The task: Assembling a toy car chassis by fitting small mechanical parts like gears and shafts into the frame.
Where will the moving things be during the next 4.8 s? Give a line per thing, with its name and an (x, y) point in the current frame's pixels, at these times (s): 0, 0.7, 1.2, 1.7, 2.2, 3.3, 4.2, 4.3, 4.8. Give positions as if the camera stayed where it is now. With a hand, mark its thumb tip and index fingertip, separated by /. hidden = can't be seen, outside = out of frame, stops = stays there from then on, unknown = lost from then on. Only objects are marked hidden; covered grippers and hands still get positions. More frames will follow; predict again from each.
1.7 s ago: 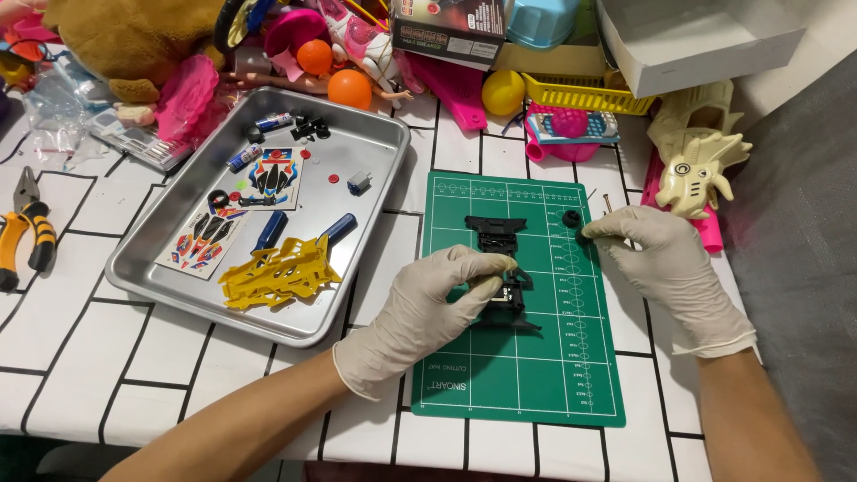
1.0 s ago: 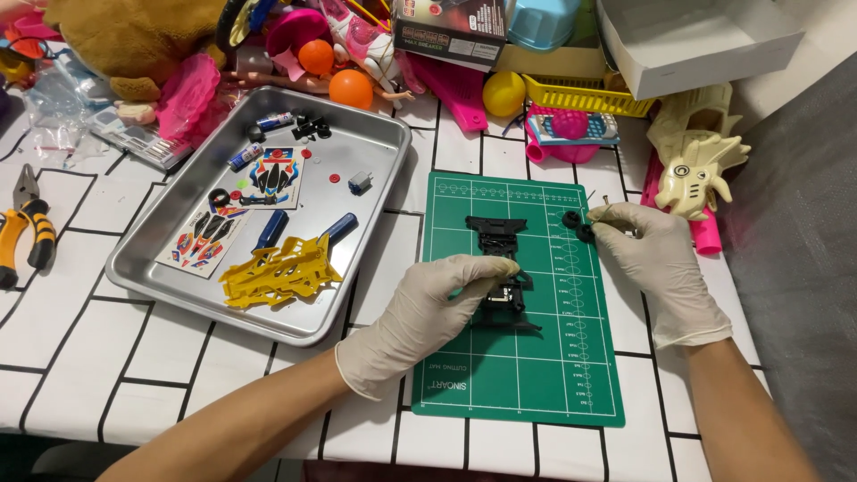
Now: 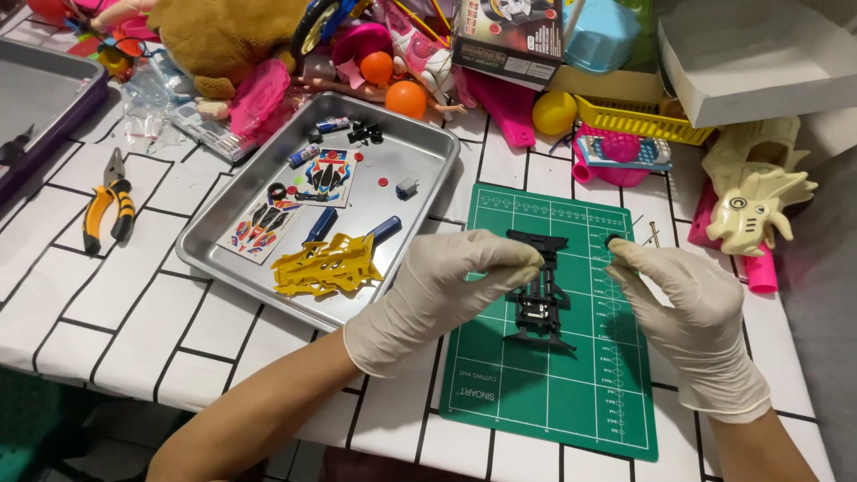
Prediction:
left hand: (534, 275)/(534, 254) (283, 177)/(298, 166) (270, 187)/(289, 175) (271, 199)/(283, 179) (286, 193)/(288, 178) (258, 205)/(298, 201) (330, 147)/(344, 133) (343, 137)/(346, 129) (337, 130)/(355, 140)
right hand: (609, 264)/(619, 245) (602, 277)/(594, 260) (595, 282)/(590, 259) stops

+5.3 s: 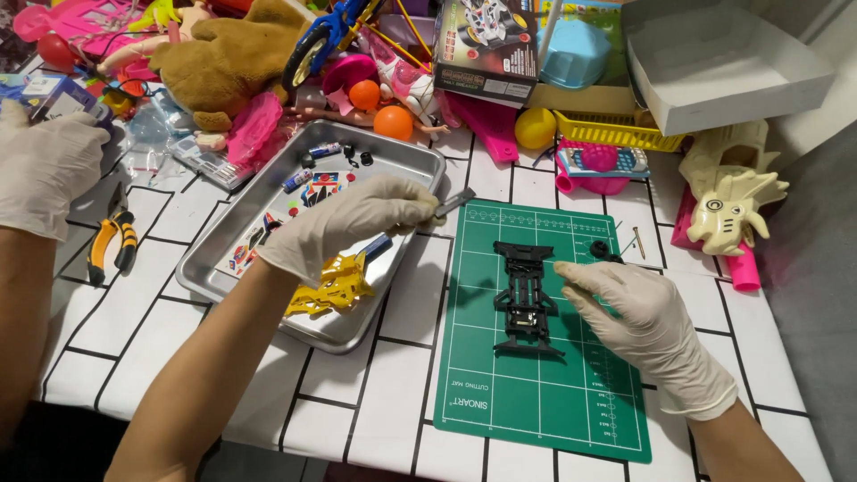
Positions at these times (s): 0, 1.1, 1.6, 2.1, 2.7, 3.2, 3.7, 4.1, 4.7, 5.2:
flat black plastic cover piece: (454, 202) (546, 304) (537, 315) (530, 282) (520, 257) stops
left hand: (433, 211)/(436, 228) (519, 307)/(515, 315) (542, 322)/(544, 276) (538, 286)/(522, 260) (502, 265)/(508, 226) (504, 286)/(511, 241) (504, 286)/(514, 247) (506, 286)/(514, 252) stops
right hand: (564, 290)/(561, 268) (568, 298)/(564, 286) (546, 298)/(543, 281) (531, 301)/(541, 291) (536, 261)/(538, 254) (534, 262)/(537, 255) (532, 263)/(535, 255) (534, 264)/(534, 256) stops

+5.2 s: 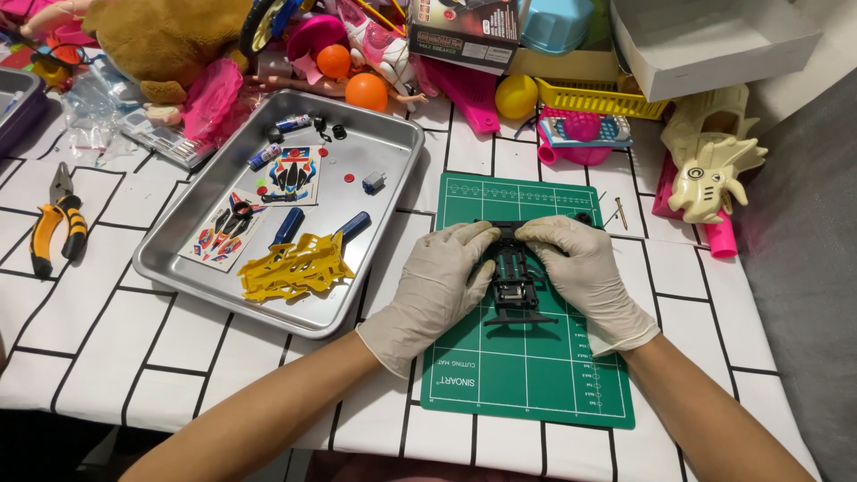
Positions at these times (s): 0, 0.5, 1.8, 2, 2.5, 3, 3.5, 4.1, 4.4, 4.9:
left hand: (492, 263)/(499, 233) (492, 266)/(499, 233) (493, 265)/(499, 237) (491, 265)/(489, 218) (489, 266)/(490, 228) (484, 265)/(489, 227) (490, 262)/(483, 242) (480, 221)/(485, 224) (327, 90)/(347, 70) (253, 97)/(226, 48)

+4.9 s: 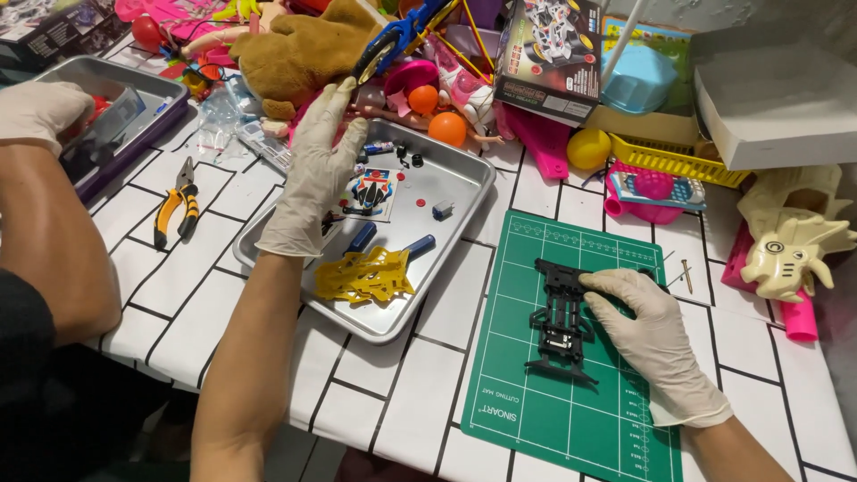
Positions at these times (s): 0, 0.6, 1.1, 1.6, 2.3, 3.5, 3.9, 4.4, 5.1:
left hand: (361, 122)/(348, 80) (353, 147)/(345, 140) (361, 174)/(367, 169) (350, 188)/(358, 181) (348, 203)/(358, 188) (385, 156)/(397, 148) (403, 166)/(410, 160) (405, 167)/(411, 161) (388, 173)/(393, 159)

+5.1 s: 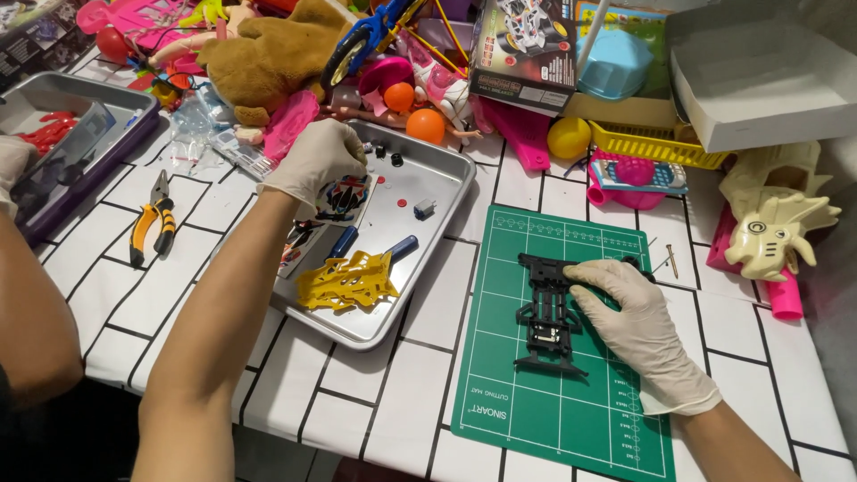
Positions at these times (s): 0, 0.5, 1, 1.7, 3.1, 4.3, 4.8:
small silver electric motor: (424, 209) (424, 209) (424, 209) (424, 209) (481, 202) (541, 309) (543, 306)
left hand: (366, 172)/(371, 158) (368, 164)/(373, 149) (385, 159)/(393, 148) (591, 298)/(591, 256) (495, 217)/(492, 188) (548, 323)/(549, 294) (550, 326)/(556, 284)
right hand: (572, 288)/(566, 272) (572, 288)/(566, 270) (571, 285)/(568, 268) (570, 294)/(594, 271) (585, 280)/(596, 272) (562, 316)/(564, 301) (563, 321)/(565, 307)

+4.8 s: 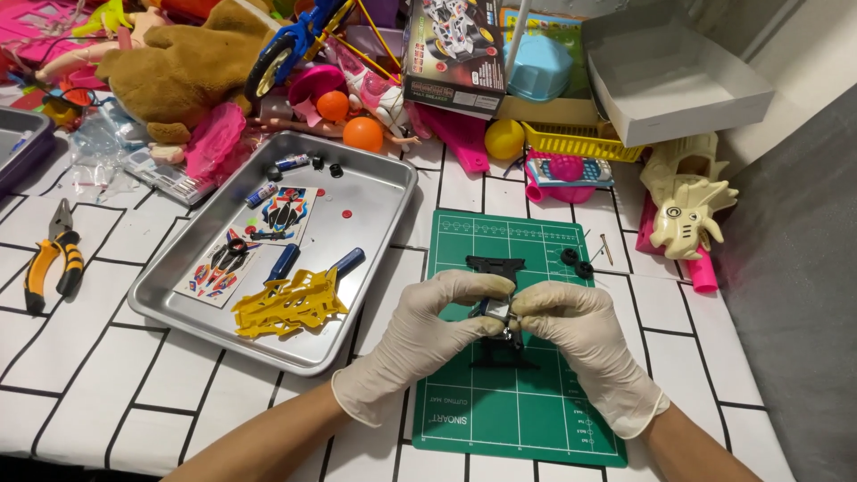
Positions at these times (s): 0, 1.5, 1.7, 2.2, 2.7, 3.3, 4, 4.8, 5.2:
left hand: (504, 329)/(506, 287) (498, 315)/(499, 273) (498, 316)/(497, 272) (497, 319)/(501, 276) (508, 336)/(506, 273) (508, 337)/(504, 278) (510, 334)/(504, 272) (510, 338)/(505, 287) (508, 338)/(505, 294)
right hand: (517, 322)/(517, 308) (509, 316)/(513, 289) (508, 316)/(512, 267) (509, 323)/(513, 265) (511, 322)/(521, 263) (509, 322)/(517, 270) (509, 321)/(520, 267) (507, 325)/(516, 300) (507, 326)/(518, 308)

